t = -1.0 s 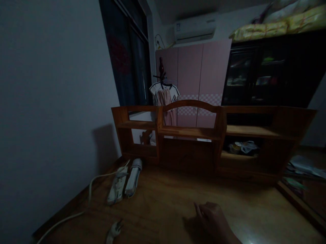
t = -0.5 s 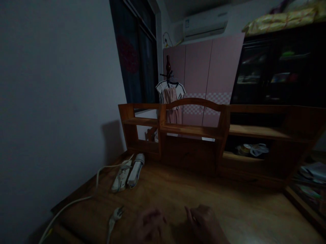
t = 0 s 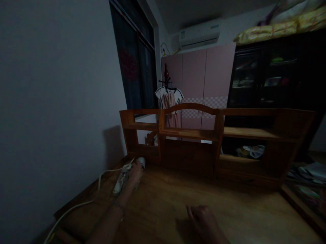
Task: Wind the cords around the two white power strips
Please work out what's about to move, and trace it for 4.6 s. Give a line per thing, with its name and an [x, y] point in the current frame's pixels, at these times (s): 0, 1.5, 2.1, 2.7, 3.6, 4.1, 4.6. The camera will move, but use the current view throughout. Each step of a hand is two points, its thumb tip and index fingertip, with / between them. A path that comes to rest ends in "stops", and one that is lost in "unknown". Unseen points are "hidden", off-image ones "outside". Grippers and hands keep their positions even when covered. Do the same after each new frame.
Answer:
white power strip with gray cord: [138, 171] [179, 183] [188, 195] [198, 217] [186, 193] stops
left hand: [144, 172]/[139, 162] [180, 175]/[180, 176] [195, 195]/[186, 172] [204, 232]/[205, 192] [188, 185]/[189, 184] unknown
right hand: [189, 207]/[191, 221] [189, 199]/[189, 205] [211, 188]/[208, 189] [224, 185]/[221, 189] [224, 188]/[231, 181] [221, 187]/[229, 185] [219, 190]/[228, 187]

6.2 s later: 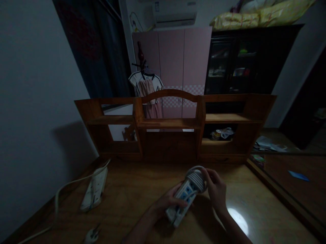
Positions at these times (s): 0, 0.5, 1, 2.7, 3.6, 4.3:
white power strip with gray cord: [186, 196] [180, 193] [171, 183] [176, 188] [184, 204] [167, 182]
left hand: [187, 204]/[190, 186] [176, 194]/[183, 182] [172, 180]/[174, 174] [179, 189]/[178, 180] [181, 213]/[193, 199] [169, 179]/[174, 178]
right hand: [204, 173]/[203, 171] [210, 170]/[208, 172] [210, 171]/[216, 166] [210, 173]/[208, 162] [209, 173]/[206, 163] [208, 174]/[212, 163]

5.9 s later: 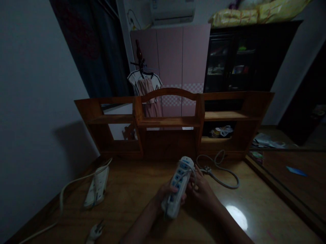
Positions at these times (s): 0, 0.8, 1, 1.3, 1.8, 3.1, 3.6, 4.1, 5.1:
white power strip with gray cord: [179, 186] [185, 205] [174, 182] [164, 174] [178, 187] [179, 200] [177, 205] [183, 204] [184, 203]
left hand: [176, 190]/[185, 183] [179, 218]/[193, 196] [170, 183]/[182, 181] [164, 170]/[171, 168] [183, 185]/[181, 176] unknown

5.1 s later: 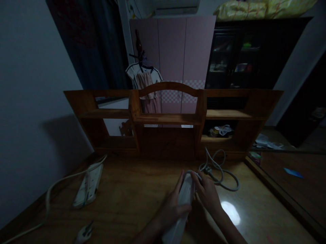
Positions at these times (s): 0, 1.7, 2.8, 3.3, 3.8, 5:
white power strip with gray cord: [181, 207] [169, 194] outside outside outside outside
right hand: [193, 175]/[192, 179] [190, 181]/[185, 173] [190, 220]/[191, 207] [183, 211]/[183, 206] [177, 197]/[174, 195] outside/[190, 238]

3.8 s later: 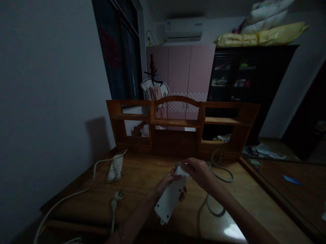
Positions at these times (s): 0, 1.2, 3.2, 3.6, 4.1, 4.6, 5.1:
white power strip with gray cord: [172, 193] [176, 207] [171, 202] [173, 210] [187, 230] [182, 228] [182, 213]
left hand: [181, 176]/[184, 173] [176, 190]/[188, 190] [168, 180]/[179, 189] [178, 205]/[186, 200] outside/[196, 217] [195, 235]/[197, 222] [194, 199]/[193, 192]
right hand: [183, 165]/[181, 165] [190, 194]/[191, 193] [185, 181]/[189, 189] [193, 203]/[193, 204] [194, 207]/[193, 201] [189, 199]/[189, 193] [189, 183]/[190, 186]

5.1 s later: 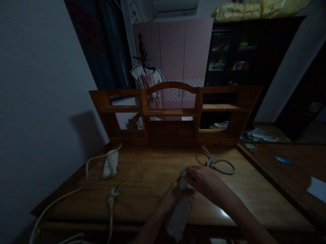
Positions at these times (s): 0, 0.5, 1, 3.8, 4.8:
white power strip with gray cord: [181, 205] [174, 194] [174, 196] [158, 137] [170, 162]
right hand: [187, 175]/[188, 178] [189, 173]/[191, 179] [188, 181]/[189, 186] [239, 110]/[234, 115] [187, 166]/[190, 170]

